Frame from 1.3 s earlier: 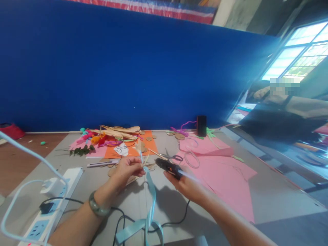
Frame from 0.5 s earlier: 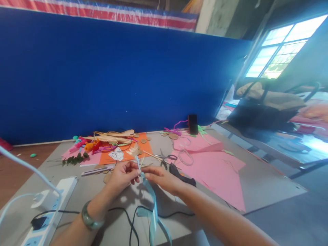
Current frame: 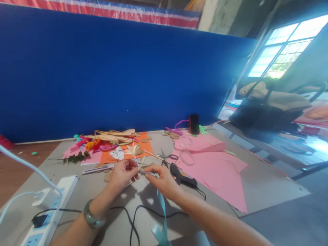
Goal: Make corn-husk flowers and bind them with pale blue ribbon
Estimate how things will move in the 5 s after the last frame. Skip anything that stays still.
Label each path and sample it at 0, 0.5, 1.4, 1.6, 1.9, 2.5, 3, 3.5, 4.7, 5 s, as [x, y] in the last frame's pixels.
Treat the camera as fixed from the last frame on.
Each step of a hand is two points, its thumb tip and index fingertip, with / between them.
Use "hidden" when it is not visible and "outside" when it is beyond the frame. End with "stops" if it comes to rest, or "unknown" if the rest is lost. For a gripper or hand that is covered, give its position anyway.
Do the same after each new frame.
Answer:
corn-husk flower on a stem: [134, 151] [134, 151] [128, 150] [128, 150] [127, 150] [129, 152] [125, 154] [123, 154] [131, 151] [129, 149]
pale blue ribbon: [162, 205] [165, 213] [150, 199] [149, 199] [148, 202] [149, 206] [149, 209] [148, 209] [146, 202] [143, 203]
left hand: [142, 168]/[137, 168] [143, 168]/[138, 168] [142, 164]/[136, 166] [141, 163]/[136, 165] [140, 163]/[136, 165] [141, 164]/[137, 165] [132, 159]/[131, 164] [131, 158]/[129, 160] [138, 163]/[136, 165] [135, 161]/[134, 162]
right hand: [145, 173]/[142, 174] [144, 175]/[141, 179] [141, 167]/[143, 170] [140, 166]/[143, 170] [140, 167]/[142, 171] [144, 168]/[143, 171] [142, 168]/[142, 171] [142, 167]/[142, 172] [141, 169]/[141, 174] [137, 172]/[140, 171]

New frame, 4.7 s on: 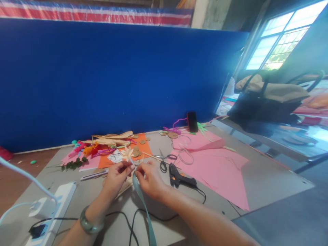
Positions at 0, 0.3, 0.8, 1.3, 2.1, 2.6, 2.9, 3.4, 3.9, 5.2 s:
corn-husk flower on a stem: [127, 154] [124, 152] [127, 155] [130, 163] [133, 160] [135, 159] [134, 160] [135, 162] [134, 164] [149, 161]
pale blue ribbon: [144, 205] [141, 207] [142, 206] [143, 208] [143, 208] [144, 207] [146, 201] [145, 201] [143, 201] [148, 196]
left hand: [134, 166]/[132, 168] [132, 164]/[131, 166] [135, 166]/[134, 167] [134, 166]/[132, 172] [133, 167]/[133, 168] [134, 165]/[134, 165] [123, 161]/[130, 157] [134, 168]/[133, 160] [127, 166]/[132, 162] [124, 160]/[125, 166]
right hand: [138, 172]/[138, 177] [134, 175]/[137, 174] [136, 170]/[137, 173] [134, 170]/[136, 171] [138, 166]/[140, 166] [139, 164]/[142, 165] [140, 165]/[143, 164] [140, 163]/[141, 165] [140, 166]/[142, 163] [150, 164]/[149, 158]

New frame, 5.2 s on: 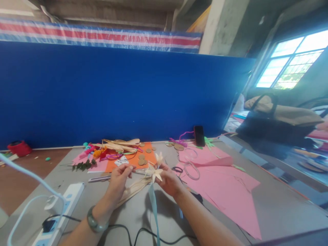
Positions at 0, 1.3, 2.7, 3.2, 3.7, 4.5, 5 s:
corn-husk flower on a stem: [156, 170] [154, 171] [149, 165] [151, 165] [148, 163] [144, 156] [142, 160]
pale blue ribbon: [153, 205] [160, 206] [160, 210] [160, 216] [158, 214] [152, 207] [147, 206]
left hand: [132, 167]/[133, 172] [149, 169]/[148, 175] [147, 164]/[146, 173] [143, 172]/[141, 173] [145, 160]/[142, 169] unknown
right hand: [157, 173]/[157, 167] [157, 173]/[155, 169] [155, 171]/[152, 170] [154, 169]/[156, 169] [150, 171]/[151, 171] [144, 161]/[147, 162] [142, 167]/[144, 169]

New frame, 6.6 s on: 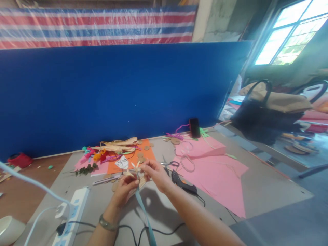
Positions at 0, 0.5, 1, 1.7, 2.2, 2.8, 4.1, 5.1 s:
corn-husk flower on a stem: [136, 168] [135, 168] [134, 166] [129, 163] [135, 146] [126, 134] [79, 179] [79, 179]
pale blue ribbon: [142, 206] [142, 206] [142, 205] [145, 209] [140, 197] [106, 206] [97, 185] [97, 185]
long dried corn husk: [142, 182] [142, 182] [142, 182] [142, 182] [142, 182] [142, 182] [129, 191] [136, 172]
left hand: [138, 181]/[135, 182] [138, 180]/[135, 181] [136, 179]/[133, 179] [135, 170]/[133, 172] unknown
right hand: [141, 165]/[144, 168] [139, 166]/[138, 166] [139, 167]/[140, 168] [135, 181]/[138, 183] [134, 166]/[138, 167] [122, 151]/[125, 153] [146, 171]/[142, 169] [138, 175]/[137, 173]

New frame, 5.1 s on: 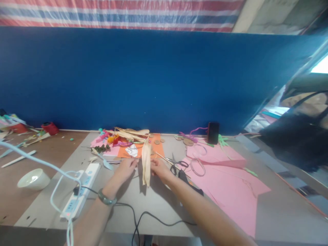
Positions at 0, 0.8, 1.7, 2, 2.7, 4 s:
long dried corn husk: [147, 161] [159, 144] stops
short corn-husk piece: hidden [137, 157] [143, 159] [146, 160] [138, 159] [149, 161]
left hand: [137, 160]/[138, 166] [140, 157]/[138, 158] [142, 159]/[141, 158] [142, 160]/[141, 160] [137, 158]/[136, 157] [134, 161]/[135, 165]
right hand: [147, 165]/[146, 162] [163, 145]/[162, 145] [147, 157]/[148, 160] [144, 161]/[146, 159] [152, 153]/[150, 153] [149, 157]/[151, 158]

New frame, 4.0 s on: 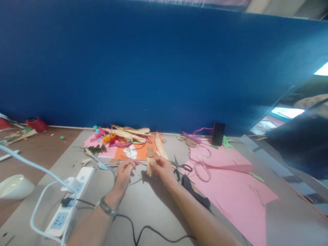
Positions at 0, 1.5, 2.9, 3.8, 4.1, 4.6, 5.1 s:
short corn-husk piece: [150, 166] [145, 169] [143, 164] [91, 150] [89, 150] [86, 149] [87, 152]
left hand: [133, 166]/[135, 171] [144, 171]/[145, 169] [137, 160]/[136, 156] [138, 166]/[138, 163] [132, 164]/[134, 163] [123, 162]/[124, 163] [122, 158]/[124, 163]
right hand: [151, 162]/[152, 162] [149, 162]/[150, 164] [148, 165]/[148, 167] [99, 151]/[97, 148] [95, 152]/[94, 150] [92, 152]/[95, 149] [92, 153]/[90, 151]

